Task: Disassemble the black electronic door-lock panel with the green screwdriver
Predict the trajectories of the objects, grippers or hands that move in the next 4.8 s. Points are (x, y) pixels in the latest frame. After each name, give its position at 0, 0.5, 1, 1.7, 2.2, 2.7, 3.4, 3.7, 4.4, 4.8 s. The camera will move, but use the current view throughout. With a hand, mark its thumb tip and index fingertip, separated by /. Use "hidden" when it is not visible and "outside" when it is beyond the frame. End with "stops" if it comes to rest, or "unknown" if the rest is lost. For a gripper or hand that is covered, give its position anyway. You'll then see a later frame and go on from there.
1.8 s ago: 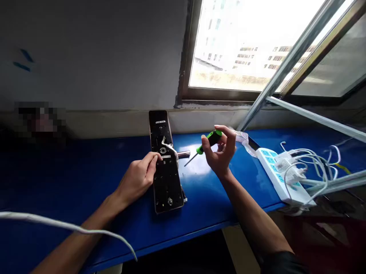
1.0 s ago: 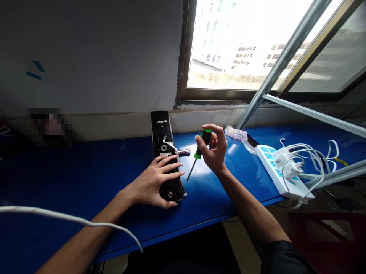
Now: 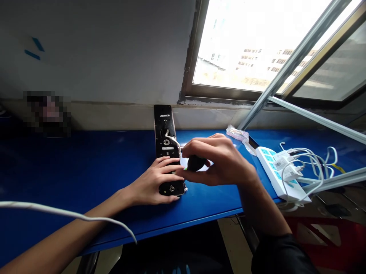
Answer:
green and black screwdriver: (194, 164) (191, 177) (198, 171) (197, 164) (196, 163) (197, 160) (199, 156) (197, 156) stops
left hand: (177, 199)/(185, 181) (177, 200)/(184, 182) (176, 204)/(188, 179) (171, 180)/(184, 178) (170, 182)/(183, 179) (170, 184)/(182, 176) (168, 182)/(182, 174) (168, 183)/(183, 174) (169, 179)/(183, 173) (170, 179)/(183, 174)
right hand: (179, 171)/(189, 163) (185, 182)/(165, 184) (198, 178)/(187, 179) (186, 166)/(177, 167) (195, 170)/(171, 163) (189, 172)/(181, 163) (195, 165)/(173, 148) (189, 162)/(175, 151) (196, 161)/(176, 154) (193, 164)/(174, 156)

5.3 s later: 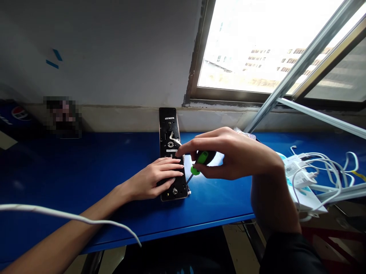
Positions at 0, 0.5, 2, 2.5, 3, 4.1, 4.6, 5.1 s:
green and black screwdriver: (201, 161) (200, 162) (237, 142) (240, 143) (219, 139) (165, 166) (163, 182) (164, 185)
left hand: (173, 182)/(186, 176) (173, 181)/(187, 176) (203, 167)/(202, 171) (206, 167)/(207, 170) (176, 165)/(184, 163) (156, 196)/(166, 191) (157, 198)/(163, 193) unknown
right hand: (197, 167)/(178, 159) (197, 169)/(178, 159) (234, 144)/(216, 134) (237, 144)/(221, 133) (214, 146)/(201, 127) (156, 172)/(159, 162) (159, 190)/(143, 184) (167, 189)/(142, 187)

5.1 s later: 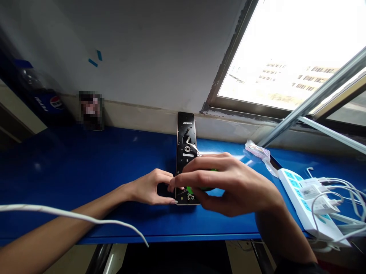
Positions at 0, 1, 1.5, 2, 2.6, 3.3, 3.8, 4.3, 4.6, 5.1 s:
green and black screwdriver: (196, 188) (196, 183) (197, 183) (197, 180) (200, 179) (199, 182) (199, 181) (201, 177) (203, 175) (199, 176)
right hand: (196, 192)/(177, 187) (196, 187)/(176, 175) (196, 189)/(175, 174) (193, 188)/(180, 175) (192, 189)/(183, 175) (195, 190)/(179, 177) (197, 187)/(182, 177) (203, 185)/(183, 171) (198, 181)/(187, 173) (200, 185)/(184, 170)

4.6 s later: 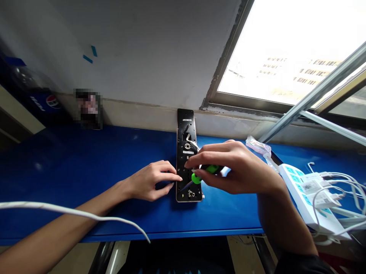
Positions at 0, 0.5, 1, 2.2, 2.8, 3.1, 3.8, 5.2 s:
green and black screwdriver: (204, 172) (199, 173) (201, 171) (263, 156) (268, 151) (264, 147) (193, 141) (188, 146)
left hand: (172, 185)/(183, 182) (171, 185)/(182, 181) (171, 187)/(183, 183) (218, 170)/(214, 172) (216, 173)/(216, 173) (209, 166)/(214, 166) (172, 173)/(180, 166) (179, 178)/(182, 168)
right hand: (198, 179)/(187, 171) (201, 182)/(184, 167) (196, 180)/(184, 169) (258, 156)/(245, 148) (262, 152)/(251, 144) (259, 151)/(246, 139) (191, 145)/(184, 137) (183, 148)/(174, 141)

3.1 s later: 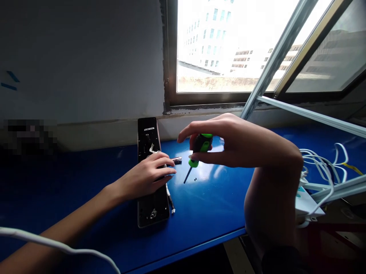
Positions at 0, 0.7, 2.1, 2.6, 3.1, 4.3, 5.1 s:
green and black screwdriver: (199, 151) (119, 163) (104, 173) (116, 174) (121, 170) (116, 174) (121, 169)
left hand: (171, 177)/(177, 175) (129, 196)/(138, 186) (138, 201)/(141, 187) (139, 200)/(142, 183) stops
right hand: (195, 156)/(179, 146) (119, 168)/(106, 161) (97, 177)/(87, 171) (118, 176)/(85, 168) (109, 178)/(103, 172) (111, 181)/(92, 171) (116, 176)/(104, 169)

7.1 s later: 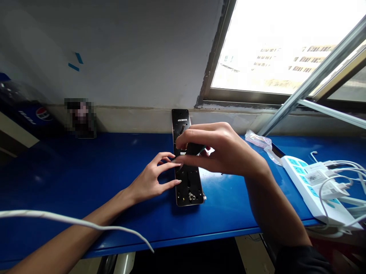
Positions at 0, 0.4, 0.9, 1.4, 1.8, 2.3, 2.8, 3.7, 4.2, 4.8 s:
right hand: (184, 158)/(177, 153) (181, 159)/(179, 151) (189, 154)/(173, 145) (184, 156)/(175, 148) (191, 151)/(175, 144) (194, 153)/(174, 145) (195, 154)/(175, 147) (179, 159)/(171, 143) (186, 158)/(172, 149) (192, 152)/(173, 144)

